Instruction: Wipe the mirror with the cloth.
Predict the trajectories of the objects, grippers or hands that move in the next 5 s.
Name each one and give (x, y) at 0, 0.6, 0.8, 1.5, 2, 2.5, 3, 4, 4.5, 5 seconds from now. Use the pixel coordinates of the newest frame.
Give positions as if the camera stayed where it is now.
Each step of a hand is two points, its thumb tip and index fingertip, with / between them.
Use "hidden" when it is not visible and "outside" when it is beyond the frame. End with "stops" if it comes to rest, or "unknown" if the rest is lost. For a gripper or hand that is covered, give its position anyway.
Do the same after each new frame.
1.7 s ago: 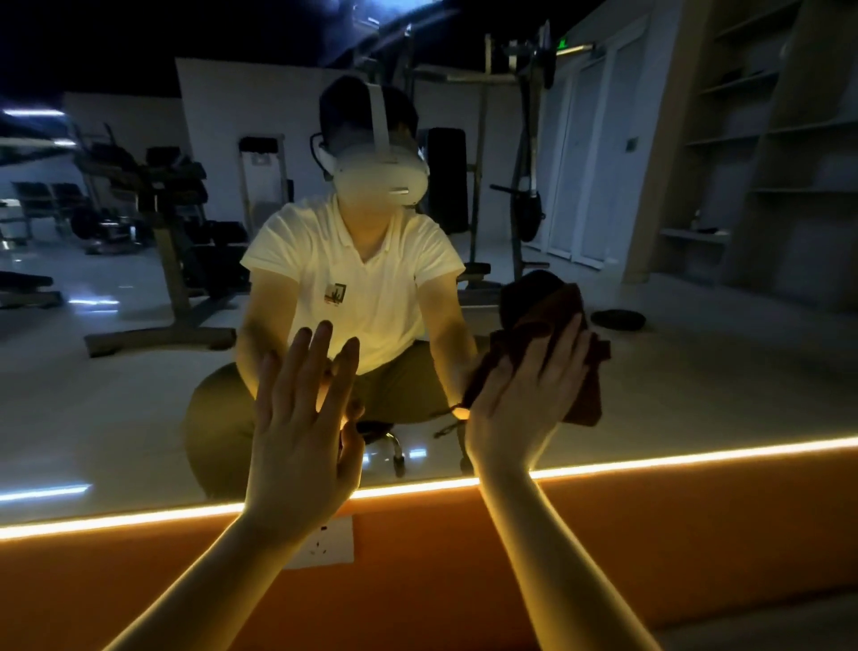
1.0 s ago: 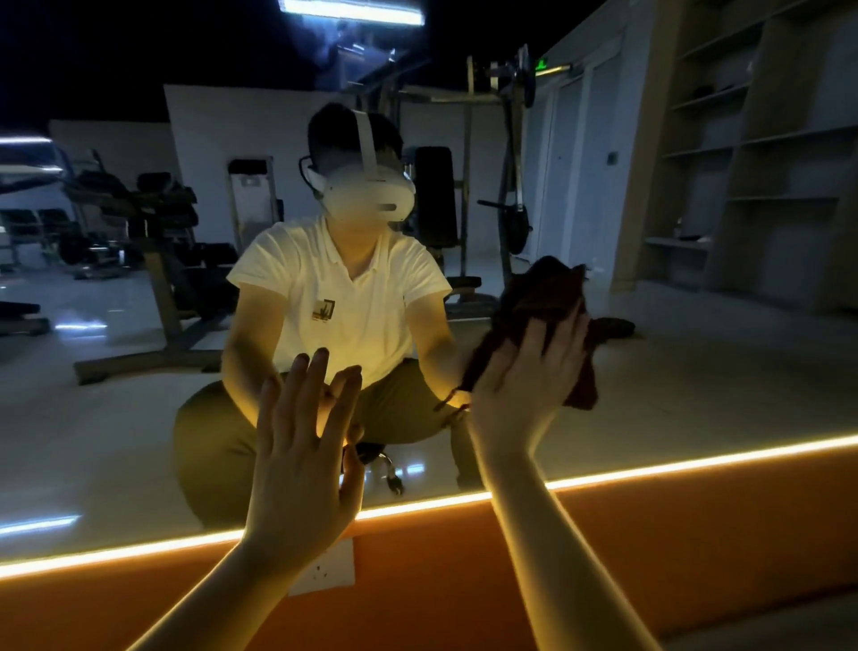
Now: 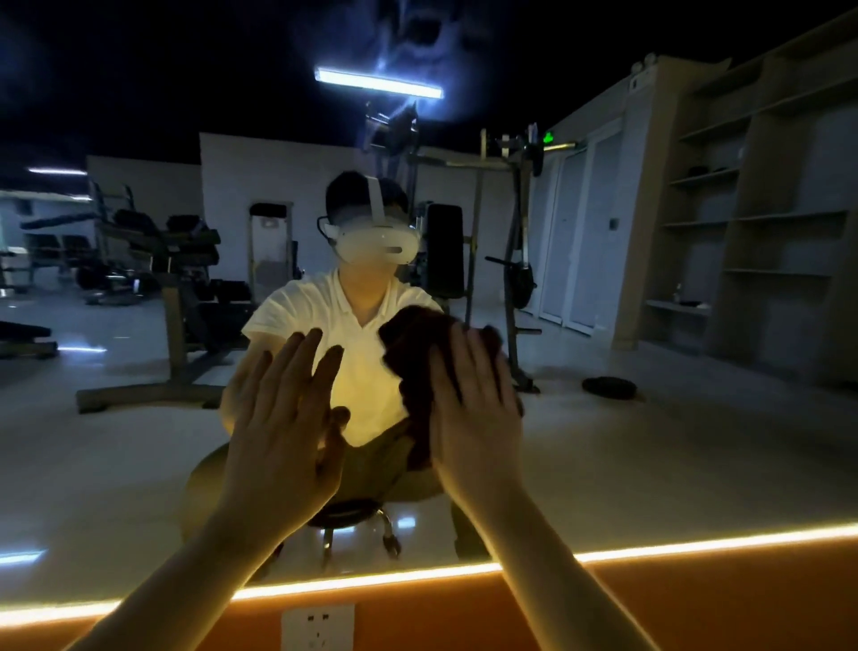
dark brown cloth: (440, 369) (421, 216) (488, 31) (420, 31) outside (523, 5) (523, 118) outside outside outside
left hand: (342, 417)/(330, 351) (350, 274)/(335, 199) (353, 243)/(340, 180) (330, 167)/(305, 93) (325, 174)/(299, 103) (433, 160)/(416, 76) (447, 145)/(441, 71) (485, 124)/(463, 75) (493, 148)/(460, 74) (445, 108)/(384, 22)
right hand: (427, 393)/(436, 345) (411, 235)/(405, 179) (473, 33)/outside (399, 63)/(403, 0) outside (509, 34)/outside (516, 153)/(499, 79) outside outside outside

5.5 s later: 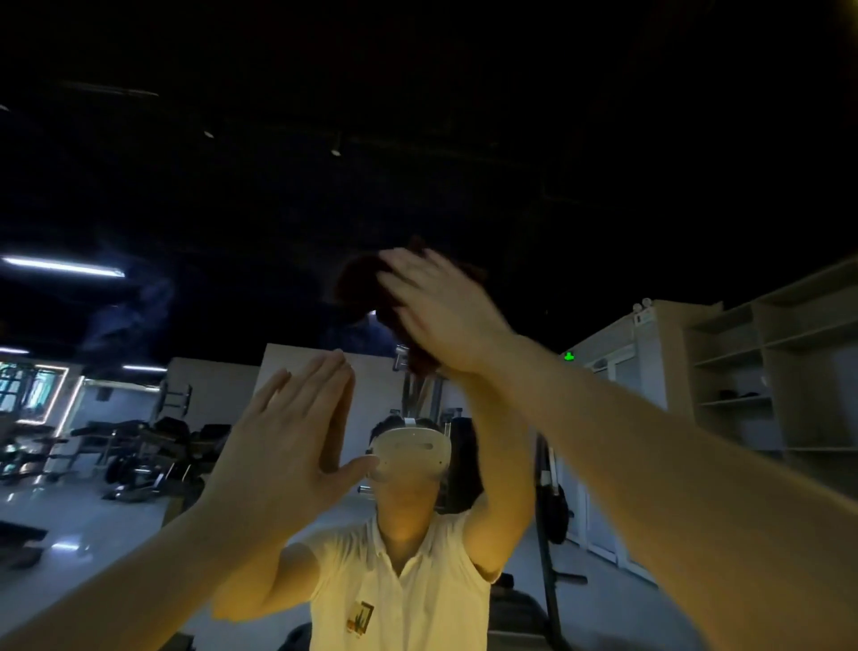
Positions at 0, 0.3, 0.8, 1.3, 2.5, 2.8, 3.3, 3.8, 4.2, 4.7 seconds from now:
dark brown cloth: (402, 295) (579, 293) (579, 360) (489, 457) (515, 423) (472, 407) (609, 421) (655, 503) (658, 402) (640, 305)
left hand: (375, 457)/(341, 369) (377, 457)/(344, 369) (380, 472)/(339, 389) (467, 507)/(472, 441) (531, 421)/(510, 363) (514, 395)/(474, 346) (658, 426)/(637, 369) (688, 517)/(704, 474) (710, 412)/(696, 362) (691, 292)/(661, 251)
right hand: (404, 302)/(387, 263) (545, 294)/(556, 286) (566, 378)/(566, 331) (449, 460)/(445, 403) (645, 553)/(641, 488) (644, 556)/(643, 485) (730, 525)/(723, 462) (762, 534)/(728, 471) (773, 470)/(754, 417) (769, 431)/(780, 385)

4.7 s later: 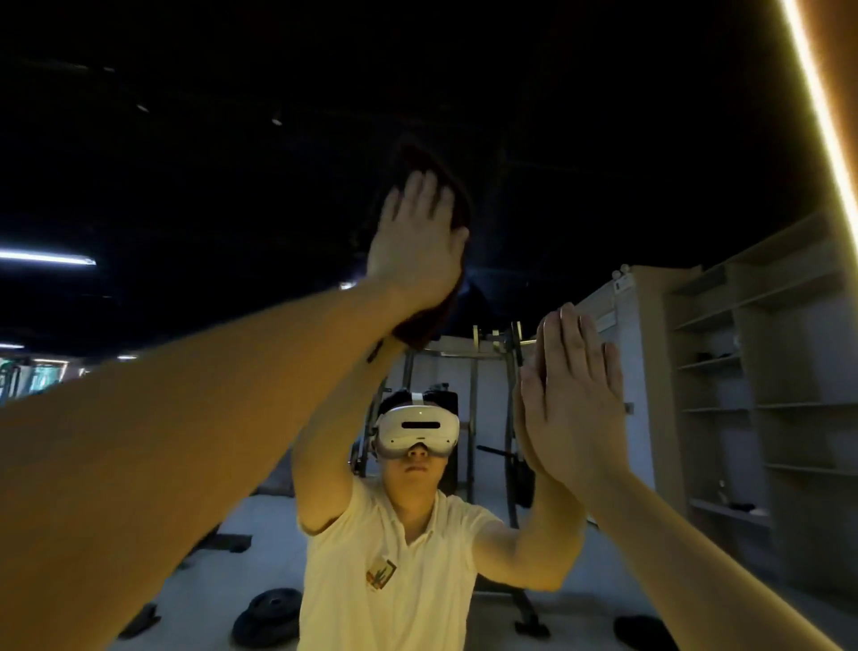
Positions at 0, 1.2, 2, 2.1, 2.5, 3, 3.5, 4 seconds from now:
dark brown cloth: (422, 242) (127, 432) (106, 578) (78, 613) (412, 630) outside outside outside
left hand: (463, 224)/(444, 183) (168, 382)/(139, 361) (155, 564)/(125, 518) (132, 585)/(90, 559) outside/(474, 617) outside outside outside
right hand: (535, 364)/(558, 318) (470, 465)/(497, 409) (455, 548)/(464, 480) (450, 554)/(463, 484) (470, 625)/(461, 545) outside/(451, 592) outside outside

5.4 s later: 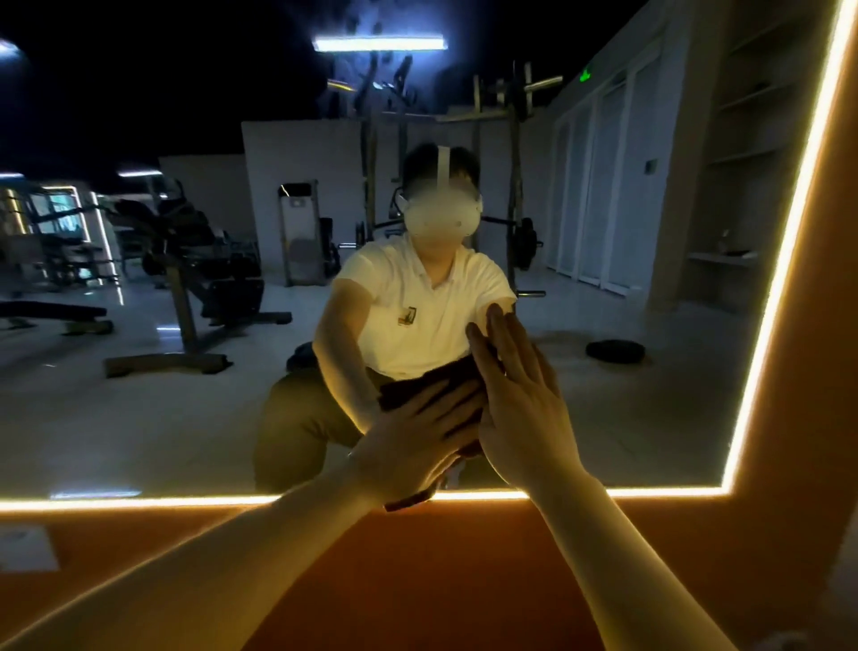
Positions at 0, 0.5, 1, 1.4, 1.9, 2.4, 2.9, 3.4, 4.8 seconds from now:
dark brown cloth: (432, 416) (360, 313) (356, 228) (382, 136) (405, 89) (448, 17) outside outside outside
left hand: (456, 447)/(491, 403) (401, 334)/(395, 288) (399, 238)/(393, 182) (421, 134)/(420, 78) (446, 90)/(455, 25) (485, 17)/outside outside outside outside
right hand: (485, 396)/(477, 324) (480, 405)/(474, 324) (499, 251)/(494, 188) (535, 90)/(546, 11) outside outside outside outside outside

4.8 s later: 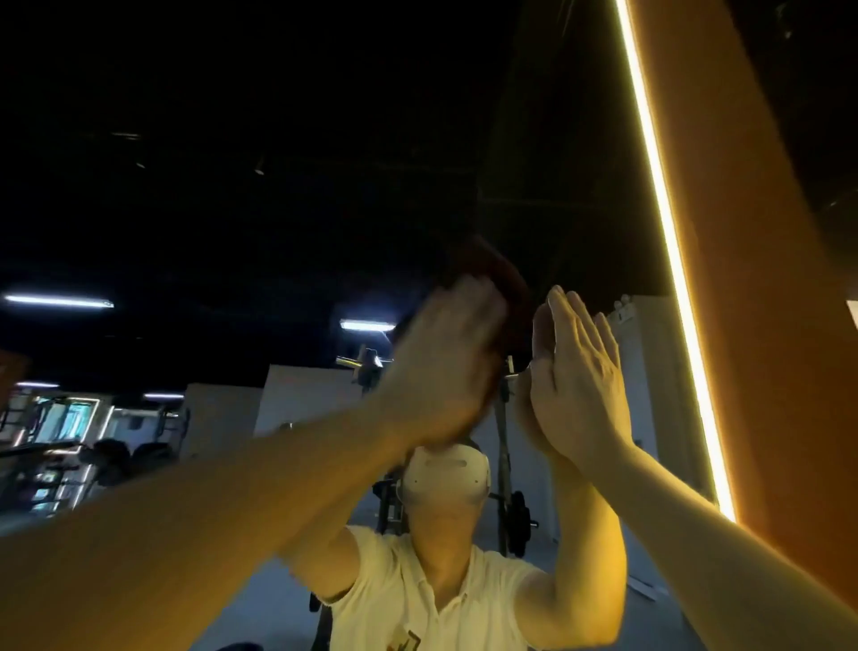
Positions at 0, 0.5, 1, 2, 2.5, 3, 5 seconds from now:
dark brown cloth: (463, 336) (455, 367) (447, 402) (502, 350) (593, 309) (609, 329) (281, 397)
right hand: (539, 351)/(552, 294) (545, 336)/(551, 300) (543, 339)/(550, 296) (506, 301)/(514, 265) (565, 239)/(604, 212) (583, 273)/(618, 244) (233, 401)/(226, 348)

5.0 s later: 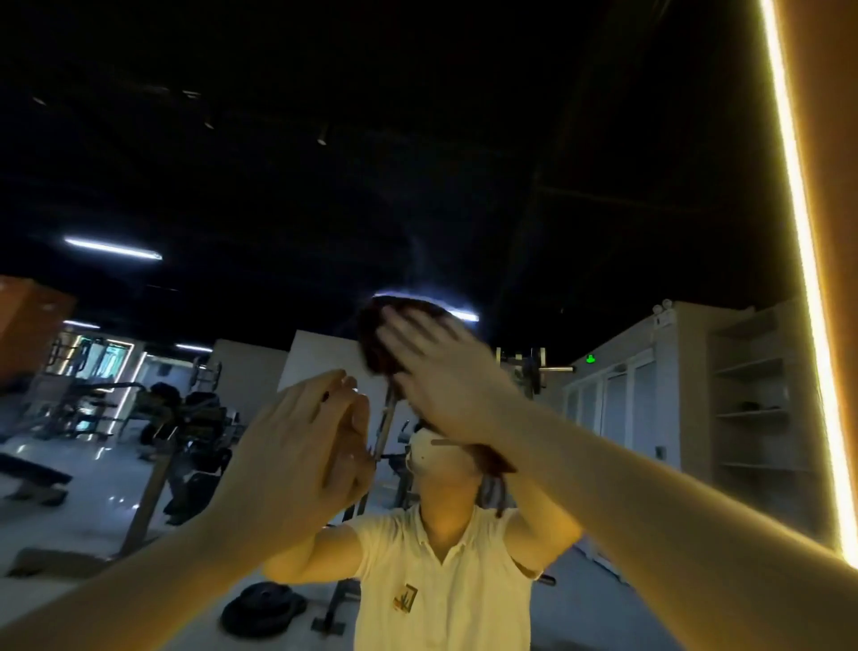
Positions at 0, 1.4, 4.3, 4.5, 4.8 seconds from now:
dark brown cloth: (432, 373) (774, 531) hidden outside outside
left hand: (351, 443)/(354, 402) (455, 556)/(431, 468) unknown
right hand: (394, 372)/(383, 324) (742, 493)/(758, 456) unknown

